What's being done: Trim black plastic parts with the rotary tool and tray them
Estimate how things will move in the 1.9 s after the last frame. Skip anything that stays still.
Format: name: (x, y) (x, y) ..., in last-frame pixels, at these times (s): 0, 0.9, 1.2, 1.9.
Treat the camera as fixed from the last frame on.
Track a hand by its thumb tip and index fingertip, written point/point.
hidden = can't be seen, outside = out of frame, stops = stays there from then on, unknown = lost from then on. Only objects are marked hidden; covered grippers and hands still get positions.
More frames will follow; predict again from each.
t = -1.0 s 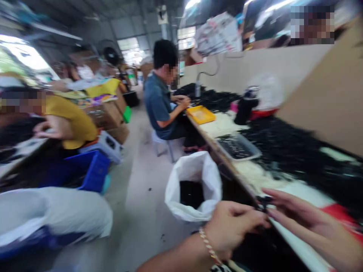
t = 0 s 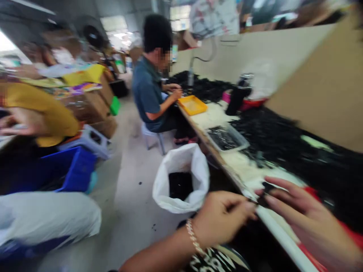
small black plastic part: (264, 194) (313, 230) (307, 228) (299, 224)
left hand: (256, 208)/(265, 213) (325, 250)/(319, 252) (314, 244)/(310, 245) (307, 236)/(301, 242)
right hand: (265, 198)/(262, 182) (330, 233)/(309, 205) (324, 229)/(303, 204) (316, 224)/(295, 203)

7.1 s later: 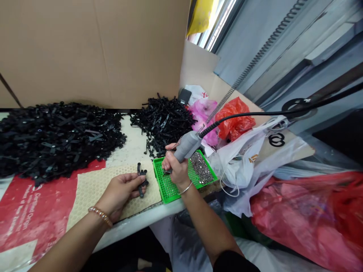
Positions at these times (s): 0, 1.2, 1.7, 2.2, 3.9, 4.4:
small black plastic part: (141, 180) (142, 180) (141, 182) (141, 181) (134, 189) (143, 181)
grey corded rotary tool: (184, 150) (181, 150) (168, 137) (167, 138) (166, 144) (192, 154)
left hand: (148, 179)/(146, 180) (150, 179)/(146, 178) (150, 180)/(145, 180) (149, 180)/(146, 179) (142, 183)/(133, 184) (149, 182)/(146, 180)
right hand: (167, 152)/(168, 149) (166, 152)/(168, 148) (150, 139)/(151, 135) (149, 141)/(149, 136) (149, 144)/(156, 138) (176, 155)/(176, 150)

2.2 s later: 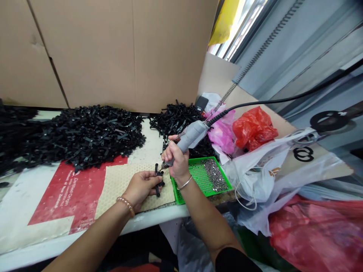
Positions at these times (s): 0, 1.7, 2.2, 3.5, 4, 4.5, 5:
small black plastic part: (158, 179) (153, 185) (160, 180) hidden hidden (159, 180) (158, 180)
grey corded rotary tool: (187, 141) (188, 146) (209, 159) hidden hidden (197, 156) (193, 157)
left hand: (165, 179)/(162, 178) (160, 181)/(153, 181) (166, 181)/(163, 179) unknown
right hand: (171, 143)/(170, 139) (174, 145)/(178, 140) (194, 158)/(194, 154) unknown

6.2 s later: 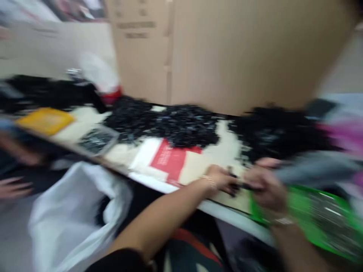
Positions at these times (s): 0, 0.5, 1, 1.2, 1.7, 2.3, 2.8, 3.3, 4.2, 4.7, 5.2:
grey corded rotary tool: hidden hidden hidden (339, 174) (310, 176) (307, 174) (322, 179) (300, 159) (298, 162) (302, 162) (294, 161)

